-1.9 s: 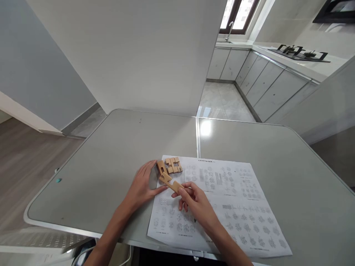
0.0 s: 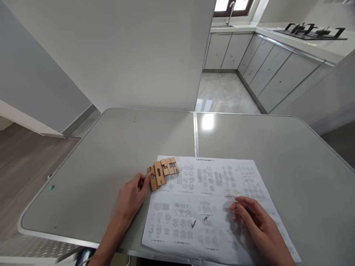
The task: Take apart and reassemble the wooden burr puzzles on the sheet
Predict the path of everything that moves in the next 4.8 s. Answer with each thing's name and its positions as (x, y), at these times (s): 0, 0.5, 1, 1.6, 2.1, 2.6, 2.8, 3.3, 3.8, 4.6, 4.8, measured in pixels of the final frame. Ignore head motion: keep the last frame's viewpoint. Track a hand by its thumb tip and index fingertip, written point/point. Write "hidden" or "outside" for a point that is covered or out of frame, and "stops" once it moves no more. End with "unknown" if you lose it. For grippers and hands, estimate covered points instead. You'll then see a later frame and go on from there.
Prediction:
flat notched wooden slat marked 2: (153, 178) (151, 177) (151, 177) (151, 177) (151, 177) (151, 177) (151, 177) (151, 177) (151, 178) (146, 183) (144, 184)
left hand: (149, 177)/(146, 187) (148, 180)/(145, 188) (149, 183)/(147, 191) (148, 183)/(146, 189) (148, 183)/(146, 188) (162, 189)/(163, 171) (162, 189)/(162, 171) (159, 186)/(158, 176) (157, 185)/(152, 178) (167, 182)/(163, 165) (174, 176)/(172, 161)

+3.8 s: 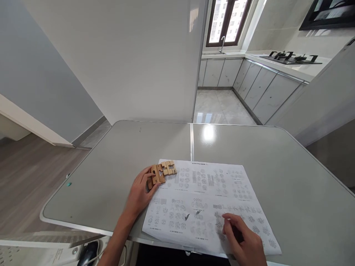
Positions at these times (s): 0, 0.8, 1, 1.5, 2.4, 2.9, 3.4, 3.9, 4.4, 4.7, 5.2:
flat notched wooden slat marked 2: (154, 176) (150, 179) (149, 179) (147, 181) stops
pale notched wooden block: (165, 168) (165, 168) (167, 171) hidden hidden hidden hidden (185, 198) (181, 203) (179, 201) (164, 202)
pale C-shaped wooden block: (169, 168) (169, 168) (170, 170) (173, 170) (180, 172) (184, 184) (192, 198) (190, 196) stops
pale notched wooden block marked 3: (173, 167) (173, 167) (174, 169) (177, 169) (183, 171) (187, 182) (197, 195) (197, 195) (198, 196) (201, 197) (204, 198)
left hand: (159, 182)/(155, 177) (167, 181)/(164, 166) (174, 176)/(172, 163) (177, 174)/(178, 165) (187, 178)/(183, 167) (189, 192)/(188, 176) (200, 209)/(199, 189) (192, 214)/(188, 190) (190, 216)/(182, 193) (188, 212)/(180, 190) (156, 194)/(168, 207)
right hand: (225, 222)/(223, 220) (224, 222)/(223, 219) (224, 222)/(222, 218) (225, 221)/(222, 219) (224, 222)/(222, 218) (224, 222)/(222, 219) (223, 222)/(222, 219) (214, 218)/(211, 212) (201, 207)/(198, 197) (202, 207)/(200, 200) (204, 212)/(203, 205)

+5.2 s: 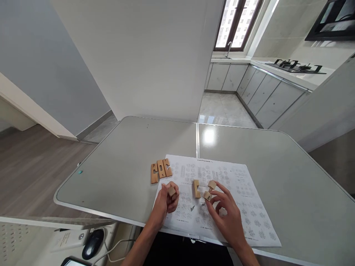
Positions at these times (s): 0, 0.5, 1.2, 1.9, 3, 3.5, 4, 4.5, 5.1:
pale notched wooden block: (171, 191) (176, 185) (198, 191) (203, 189) (191, 191) (182, 192) (182, 195) (182, 198) (181, 201)
pale C-shaped wooden block: (196, 188) (196, 188) (196, 188) (196, 188) (196, 188) (197, 186) (191, 187) (188, 193) (188, 196)
pale notched wooden block marked 3: (210, 190) (203, 197) (206, 200) (209, 196) (185, 190) (176, 185) (178, 188) (177, 191) (178, 193)
left hand: (166, 182)/(176, 196) (176, 181)/(183, 187) (202, 191)/(205, 189) (210, 194)/(210, 186) (190, 188)/(185, 183) (179, 185)/(181, 180) (180, 190)/(183, 181) (180, 193)/(183, 182) (191, 209)/(186, 186)
right hand: (209, 202)/(208, 196) (206, 210)/(214, 191) (212, 210)/(204, 188) (215, 204)/(199, 183) (197, 202)/(195, 179) (199, 194)/(199, 192) (195, 191)/(189, 191) (189, 198)/(187, 193) (187, 199)/(183, 195)

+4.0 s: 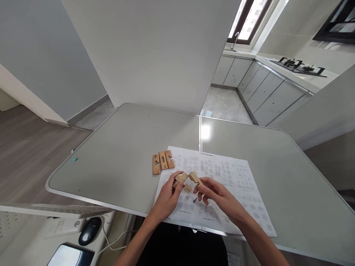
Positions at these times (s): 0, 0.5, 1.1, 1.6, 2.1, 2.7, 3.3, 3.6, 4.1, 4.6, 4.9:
pale notched wooden block: (185, 187) (186, 190) (185, 192) (187, 194) (187, 195) (188, 194) (245, 171) (246, 169) stops
pale C-shaped wooden block: (196, 180) (192, 184) (191, 187) (189, 186) (190, 187) (191, 193) (248, 171) (249, 168) (251, 167) stops
pale notched wooden block marked 3: (180, 180) (181, 183) (182, 185) (182, 187) (183, 189) (186, 191) (246, 169) (248, 166) stops
left hand: (183, 181)/(184, 173) (183, 185)/(185, 174) (194, 200)/(188, 178) (193, 202)/(189, 178) (195, 206)/(192, 179) (195, 208)/(194, 179) (192, 199)/(193, 186) (191, 196)/(192, 187) (191, 192)/(192, 187) (192, 192)/(193, 188) (192, 194)/(194, 190)
right hand: (199, 183)/(192, 183) (192, 189)/(189, 184) (191, 191)/(185, 186) (194, 189)/(190, 181) (194, 190)/(188, 182) (199, 188)/(197, 195) (253, 170)/(251, 174) (254, 168)/(252, 172) (251, 198)/(248, 196) (250, 202)/(248, 201) (249, 201)/(248, 201)

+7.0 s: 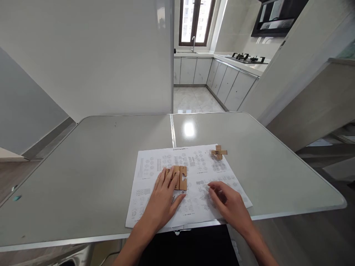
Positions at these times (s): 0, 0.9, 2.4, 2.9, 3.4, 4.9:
flat notched wooden slat marked 2: (169, 175) (162, 175) (158, 168) stops
flat wooden slat with closed slot: (176, 177) (174, 177) (173, 148) (173, 148) (178, 148) (181, 151)
flat wooden slat with side notch: (183, 178) (181, 150) (182, 148) (182, 152) (186, 153) (178, 151)
left hand: (183, 194)/(181, 170) (159, 179)/(162, 168) (176, 150)/(179, 150) (175, 153)/(176, 146) (178, 157)/(180, 142) (179, 159)/(182, 150)
right hand: (210, 190)/(207, 188) (182, 159)/(182, 142) (185, 152)/(182, 149) (183, 153)/(183, 156) (182, 154)/(184, 157) (182, 154)/(179, 157)

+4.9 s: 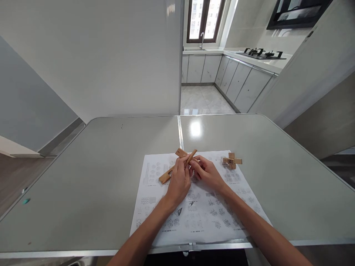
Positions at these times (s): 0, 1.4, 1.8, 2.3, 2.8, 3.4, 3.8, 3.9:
flat notched wooden slat marked 2: (167, 175) (171, 175) (170, 167) (180, 164) (183, 164) (184, 168) (178, 165) (178, 165)
flat wooden slat with closed slot: (190, 157) (193, 156) (190, 160) (185, 165) (185, 172) (185, 171) hidden hidden
flat wooden slat with side notch: (187, 157) (191, 155) (187, 158) (189, 166) (188, 168) (180, 166) stops
left hand: (188, 166)/(192, 156) (171, 178)/(166, 180) (167, 168)/(168, 173) (179, 166)/(180, 164) (182, 165)/(180, 162) (186, 165)/(178, 163) (178, 167)/(172, 163) (177, 166)/(171, 163)
right hand: (191, 161)/(188, 164) (197, 156)/(194, 162) (193, 160)/(192, 166) (187, 167)/(189, 172) (186, 170)/(189, 174) stops

